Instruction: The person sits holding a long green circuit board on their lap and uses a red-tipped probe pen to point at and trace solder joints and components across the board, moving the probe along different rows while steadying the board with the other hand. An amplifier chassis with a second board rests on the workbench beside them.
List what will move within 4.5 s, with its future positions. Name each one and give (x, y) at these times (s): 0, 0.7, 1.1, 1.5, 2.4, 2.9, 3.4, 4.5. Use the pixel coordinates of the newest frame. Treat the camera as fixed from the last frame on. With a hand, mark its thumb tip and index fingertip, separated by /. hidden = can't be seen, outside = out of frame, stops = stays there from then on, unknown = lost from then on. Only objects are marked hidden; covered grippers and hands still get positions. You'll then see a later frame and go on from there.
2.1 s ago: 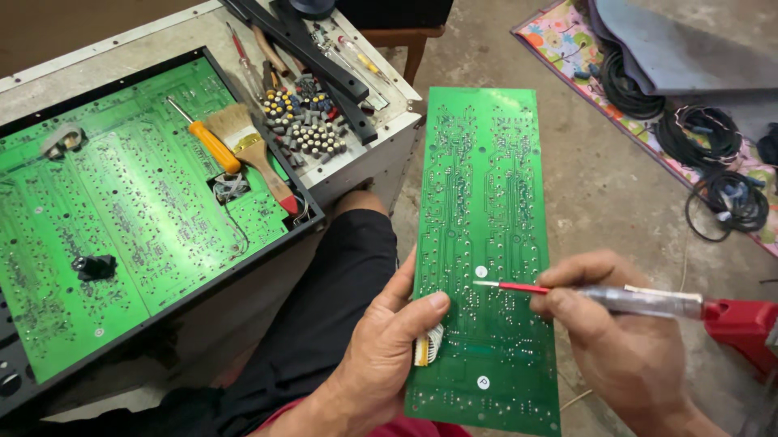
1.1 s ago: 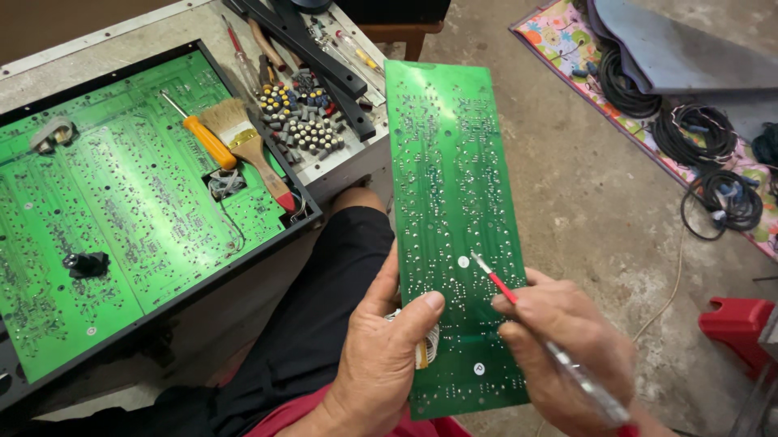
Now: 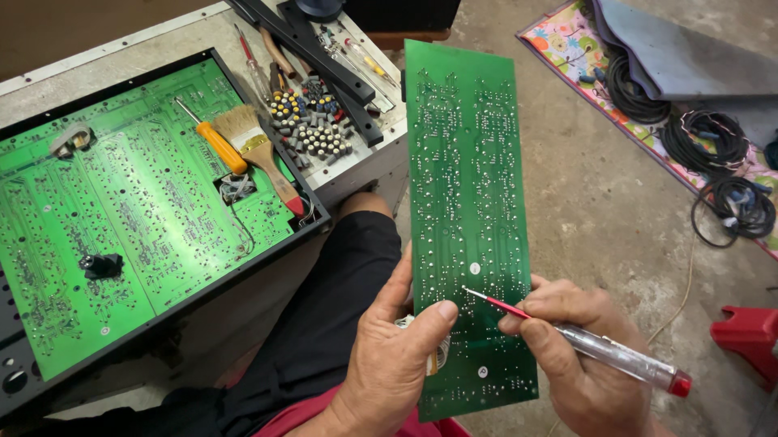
long narrow green circuit board: (469, 228) (465, 229) (468, 224) (470, 223) (374, 216) (210, 250) (133, 344) (85, 370)
clear probe pen with red tip and cap: (576, 337) (580, 348) (584, 355) (579, 354) (488, 344) (300, 279) (236, 372) outside
left hand: (449, 310)/(433, 239) (440, 298)/(432, 232) (444, 298)/(434, 231) (449, 304)/(430, 232) (356, 305)/(338, 233) (215, 352)/(185, 285) (154, 434)/(118, 381) outside/(84, 404)
right hand: (529, 325)/(533, 313) (534, 331)/(535, 316) (540, 335)/(537, 326) (533, 334)/(530, 325) (452, 337)/(453, 315) (244, 296)/(235, 282) (197, 385)/(191, 367) outside

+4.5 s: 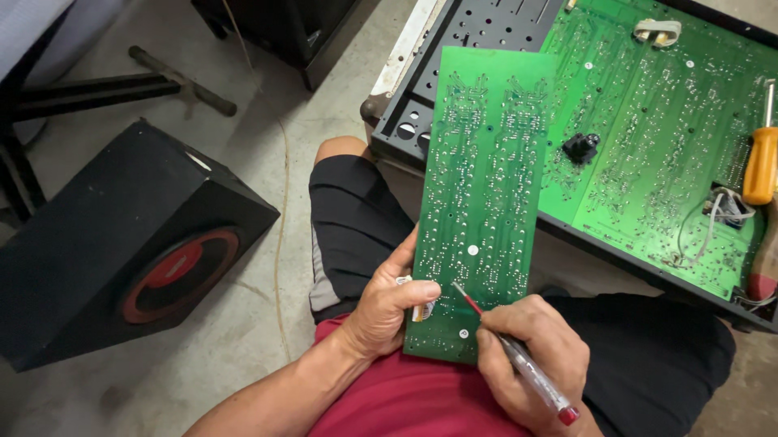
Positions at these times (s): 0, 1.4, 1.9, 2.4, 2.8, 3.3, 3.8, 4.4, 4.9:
long narrow green circuit board: (479, 208) (422, 182) (461, 170) (508, 138) (506, 143) (505, 150) (490, 175) (493, 173) (499, 180)
clear probe pen with red tip and cap: (512, 350) (475, 297) (515, 302) (540, 259) (538, 260) (534, 302) (521, 320) (513, 325) (535, 330)
left hand: (436, 289)/(441, 217) (400, 265)/(392, 190) (426, 261)/(424, 191) (467, 213)/(472, 145) (473, 220)/(462, 151) (464, 237)/(463, 174) (444, 262)/(446, 198) (451, 272)/(449, 195) (455, 272)/(453, 199)
right hand: (482, 326)/(490, 318) (452, 289)/(452, 272) (492, 288)/(488, 270) (521, 250)/(526, 230) (516, 244)/(521, 228) (507, 280)/(523, 267) (493, 302)/(501, 291) (490, 298)/(496, 293) (509, 297)/(522, 292)

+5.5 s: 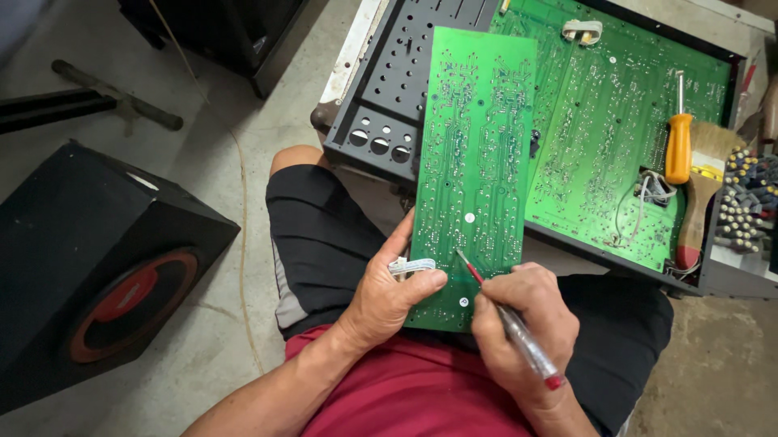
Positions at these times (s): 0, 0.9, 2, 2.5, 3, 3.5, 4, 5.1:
long narrow green circuit board: (473, 178) (470, 173) (357, 142) (338, 129) (329, 121) (343, 91) (384, 106) (418, 155)
clear probe pen with red tip and cap: (507, 317) (525, 309) (438, 287) (431, 260) (437, 244) (477, 270) (481, 266) (483, 292)
left hand: (440, 276)/(428, 205) (438, 277)/(426, 204) (343, 264)/(325, 183) (326, 253)/(307, 176) (318, 246)/(298, 167) (327, 216)/(309, 134) (366, 223)/(348, 143) (394, 248)/(383, 181)
right hand: (480, 292)/(490, 289) (495, 285)/(512, 277) (417, 278)/(420, 267) (421, 269)/(425, 259) (429, 243)/(433, 238) (447, 249)/(456, 234) (454, 252)/(460, 232) (462, 276)/(468, 264)

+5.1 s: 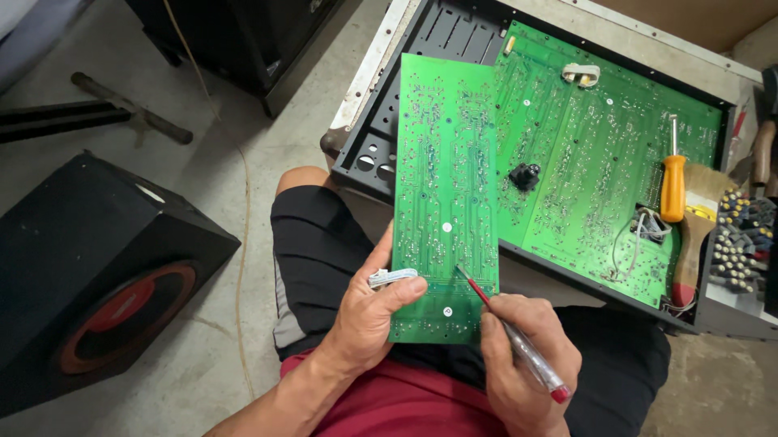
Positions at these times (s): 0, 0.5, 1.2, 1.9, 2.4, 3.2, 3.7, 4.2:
clear probe pen with red tip and cap: (511, 331) (524, 329) (505, 318) (527, 324) (524, 325) (512, 316) stops
left hand: (423, 283)/(411, 215) (420, 277)/(410, 210) (430, 280)/(412, 212) (432, 282)/(418, 217) (432, 294)/(395, 212) (441, 293)/(415, 226) stops
right hand: (488, 314)/(496, 302) (496, 310)/(508, 295) (479, 293)/(496, 287) (497, 305)/(510, 300) (496, 306)/(511, 299) (488, 297)/(499, 290) (481, 299)/(494, 287) (487, 298)/(501, 293)

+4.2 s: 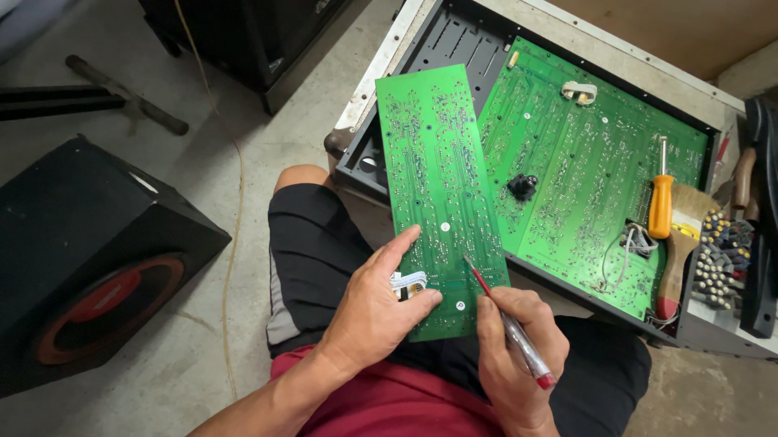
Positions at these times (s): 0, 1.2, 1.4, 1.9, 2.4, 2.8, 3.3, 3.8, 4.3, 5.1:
clear probe pen with red tip and cap: (506, 319) (522, 320) (528, 323) (522, 334) (509, 329) (524, 321) (514, 321) (526, 323) (520, 314) (520, 326)
right hand: (483, 300)/(497, 295) (494, 310)/(509, 295) (503, 312)/(522, 299) (497, 311)/(507, 303) (485, 308)/(494, 296) (497, 303)/(508, 292) (489, 298)/(497, 289) (500, 304)/(507, 295) (494, 291)/(501, 290) (492, 298)/(507, 289)

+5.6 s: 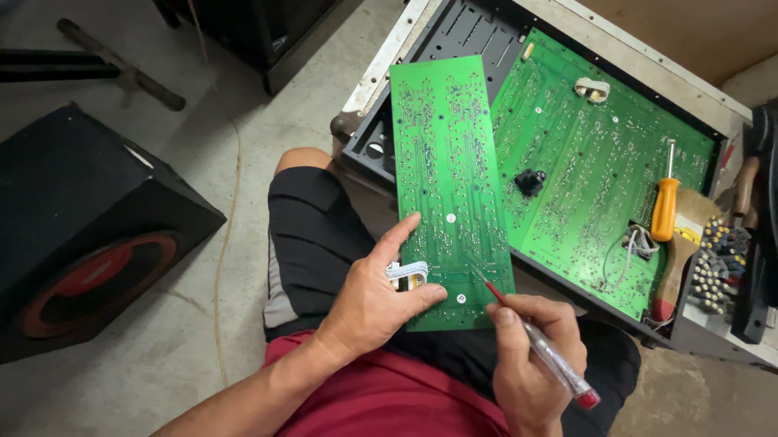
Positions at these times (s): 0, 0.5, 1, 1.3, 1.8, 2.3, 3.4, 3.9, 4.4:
clear probe pen with red tip and cap: (532, 335) (525, 334) (518, 327) (525, 328) (514, 329) (523, 325) hidden hidden hidden
left hand: (442, 293)/(417, 215) (439, 293)/(415, 218) (439, 290)/(416, 211) (438, 291)/(415, 214) (439, 291)/(416, 212) (437, 291)/(415, 214) (434, 286)/(410, 211) (430, 282)/(406, 207) (427, 285)/(399, 205)
right hand: (507, 309)/(516, 303) (500, 310)/(509, 304) (494, 307)/(503, 297) (502, 308)/(510, 300) (490, 308)/(498, 302) (497, 307)/(507, 299) unknown

